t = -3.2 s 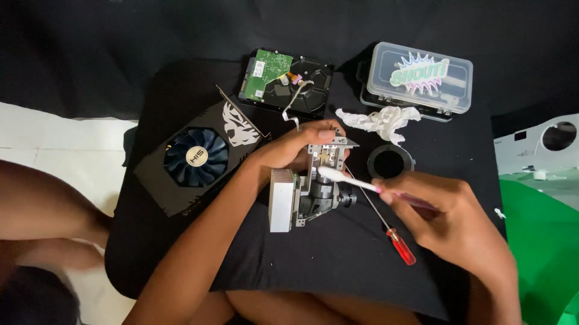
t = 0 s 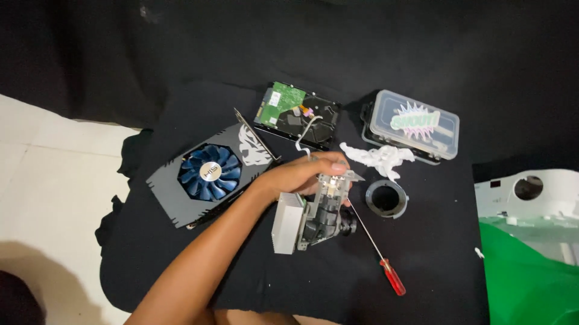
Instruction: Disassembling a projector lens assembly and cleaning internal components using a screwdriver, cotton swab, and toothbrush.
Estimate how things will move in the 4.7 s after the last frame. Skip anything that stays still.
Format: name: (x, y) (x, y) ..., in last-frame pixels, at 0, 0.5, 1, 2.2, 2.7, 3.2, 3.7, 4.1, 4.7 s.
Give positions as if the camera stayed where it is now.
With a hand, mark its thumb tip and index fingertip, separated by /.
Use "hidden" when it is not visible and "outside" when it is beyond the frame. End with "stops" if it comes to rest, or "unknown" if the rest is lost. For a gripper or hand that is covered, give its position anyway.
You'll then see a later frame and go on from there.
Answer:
red-handled screwdriver: (375, 246) (375, 246) (375, 246) (379, 250) (466, 233) (430, 286) (424, 269) stops
pink and white toothbrush: hidden hidden (435, 292) (420, 236) stops

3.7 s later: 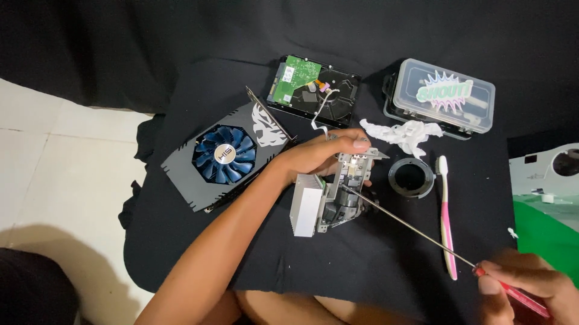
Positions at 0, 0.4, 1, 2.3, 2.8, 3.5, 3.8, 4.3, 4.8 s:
projector lens assembly with heatsink: (339, 193) (340, 193) (340, 192) (352, 190) (332, 182) (323, 158) stops
red-handled screwdriver: (445, 249) (447, 247) (445, 251) (422, 274) (418, 261) (406, 179) (407, 180) (404, 178) (409, 182)
left hand: (358, 145)/(370, 154) (358, 145)/(371, 154) (359, 143)/(371, 152) (381, 165)/(387, 162) (353, 139)/(369, 134) (319, 106)/(334, 101) (322, 104)/(338, 105) (324, 104)/(340, 108) (327, 104)/(341, 106)
right hand: (487, 285)/(479, 271) (488, 280)/(487, 271) (479, 284)/(482, 279) (452, 305)/(464, 310) (455, 282)/(419, 279) (427, 201)/(418, 188) (422, 191)/(432, 198) (446, 177)/(441, 179) (429, 194)/(404, 199)

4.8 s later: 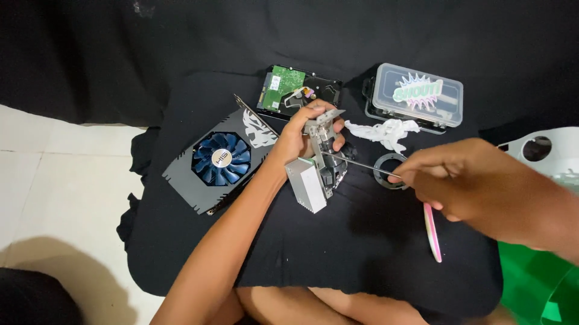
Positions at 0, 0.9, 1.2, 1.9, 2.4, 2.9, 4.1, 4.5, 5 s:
red-handled screwdriver: (398, 177) (393, 174) (393, 179) (406, 180) (421, 175) (409, 195) (409, 202) (410, 208) (413, 216)
right hand: (417, 186)/(394, 193) (412, 184)/(415, 187) (407, 186)/(368, 189) (422, 189)/(429, 193) (459, 189)/(442, 174) (502, 207)/(462, 220) (468, 232)/(479, 207) (482, 201)/(457, 212) (484, 216)/(451, 229)

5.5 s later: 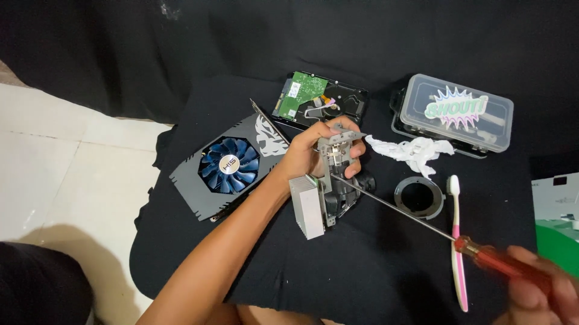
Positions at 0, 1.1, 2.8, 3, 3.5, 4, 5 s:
left hand: (333, 132)/(355, 132) (333, 132)/(353, 134) (335, 133)/(363, 132) (334, 132)/(363, 131) stops
right hand: (549, 262)/(520, 254) (528, 288)/(536, 257) (548, 287)/(552, 259) (547, 289)/(542, 250) (543, 290)/(541, 259) (548, 278)/(539, 251) (516, 301)/(507, 244)

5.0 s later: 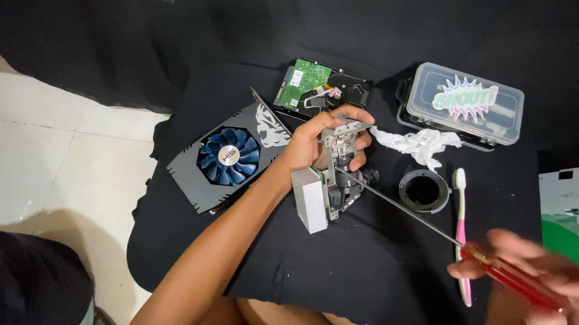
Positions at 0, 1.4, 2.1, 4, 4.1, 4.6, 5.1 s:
red-handled screwdriver: (448, 237) (451, 231) (458, 229) (460, 234) (467, 228) (439, 251) (466, 228)
right hand: (523, 296)/(515, 238) (562, 291)/(576, 247) (567, 276)/(528, 259) outside/(561, 257) outside/(565, 266) (480, 298)/(469, 247) (523, 258)/(539, 236)

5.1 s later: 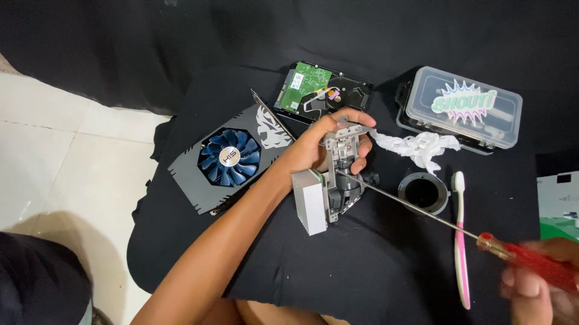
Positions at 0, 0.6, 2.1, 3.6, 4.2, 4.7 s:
red-handled screwdriver: (463, 231) (454, 243) (448, 241) (458, 211) (466, 210) (510, 223)
right hand: (519, 261)/(535, 240) (532, 274)/(548, 249) (518, 250)/(515, 237) (496, 242)/(488, 231) (500, 235)/(497, 226) (546, 256)/(537, 268)

